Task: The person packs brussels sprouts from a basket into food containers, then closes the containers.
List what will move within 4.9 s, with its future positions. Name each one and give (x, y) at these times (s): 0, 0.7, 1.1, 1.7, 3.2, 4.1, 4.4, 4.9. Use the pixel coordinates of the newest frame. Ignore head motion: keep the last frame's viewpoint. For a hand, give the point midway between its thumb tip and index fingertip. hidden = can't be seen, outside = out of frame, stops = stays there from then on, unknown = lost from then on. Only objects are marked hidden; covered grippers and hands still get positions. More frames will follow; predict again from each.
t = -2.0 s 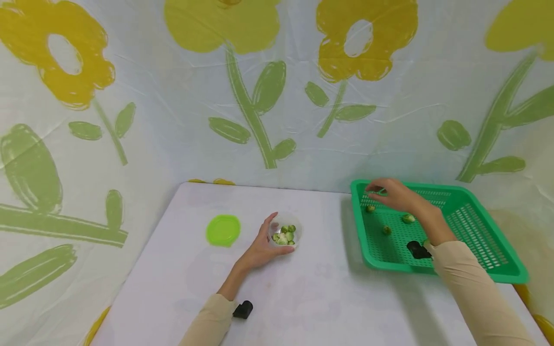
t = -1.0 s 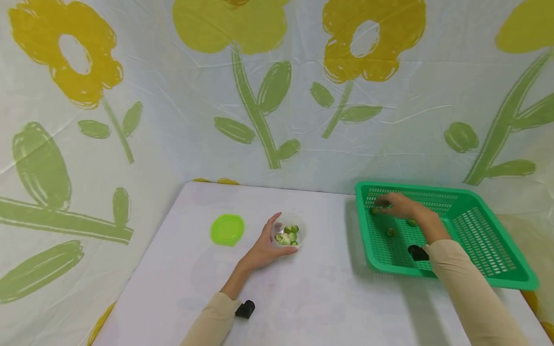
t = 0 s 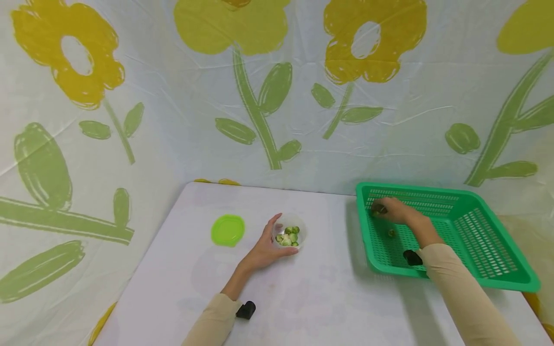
small brussels sprout: (377, 210) (379, 207) (385, 206) (387, 204) (355, 209) (325, 216) (312, 220) (299, 227)
right hand: (376, 214) (380, 212) (384, 209) (385, 206) (356, 213) (324, 220) (311, 224) (299, 231)

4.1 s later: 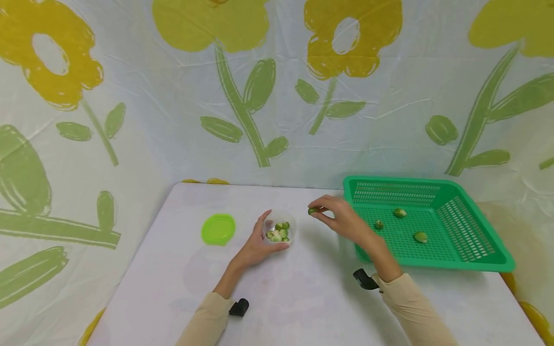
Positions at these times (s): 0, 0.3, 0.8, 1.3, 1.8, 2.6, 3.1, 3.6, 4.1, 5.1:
small brussels sprout: (313, 210) (300, 215) (288, 223) (285, 228) stops
right hand: (312, 215) (299, 219) (288, 226) (286, 231) (287, 231) (289, 229) (303, 217) (328, 208) (351, 205) (374, 219)

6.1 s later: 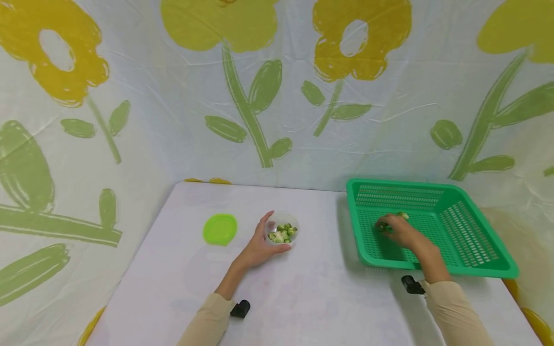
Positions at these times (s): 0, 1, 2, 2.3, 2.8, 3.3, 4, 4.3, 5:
small brussels sprout: (383, 227) (383, 223) (375, 210) (370, 208) (352, 209) (331, 209) (304, 215) (295, 219) (284, 225)
right hand: (382, 234) (381, 229) (372, 215) (367, 213) (350, 213) (330, 214) (304, 219) (294, 222) (283, 227)

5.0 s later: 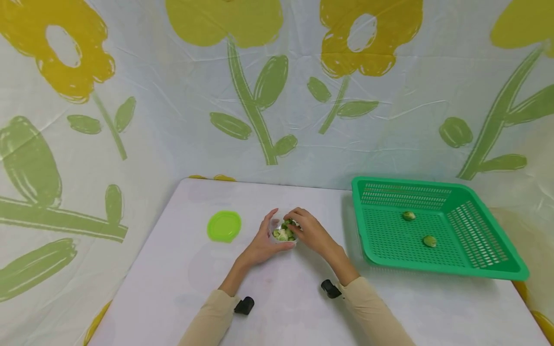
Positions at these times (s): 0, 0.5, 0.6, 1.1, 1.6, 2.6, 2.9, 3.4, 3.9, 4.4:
right hand: (287, 225) (287, 226) (286, 226) (285, 226) (298, 222) (338, 210) (349, 206) (364, 200) (383, 197) (398, 198)

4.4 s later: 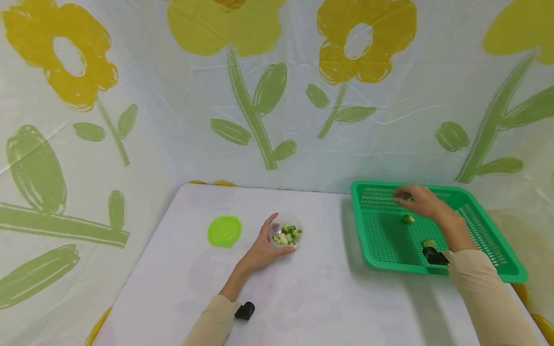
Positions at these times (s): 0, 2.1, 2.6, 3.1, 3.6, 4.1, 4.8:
pale green brussels sprout: (407, 219) hidden (406, 205) (404, 202) (395, 201) (379, 202) (354, 206)

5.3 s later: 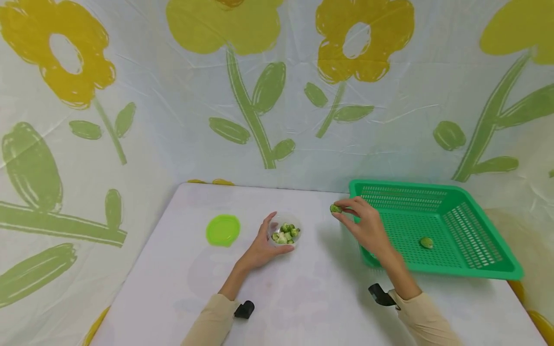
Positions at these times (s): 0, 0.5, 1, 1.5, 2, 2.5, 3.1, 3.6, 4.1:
pale green brussels sprout: (335, 209) (317, 214) (300, 223) (290, 231) (288, 233) stops
right hand: (336, 213) (318, 218) (301, 225) (291, 234) (286, 238) (288, 236) (306, 224) (328, 214) (357, 209)

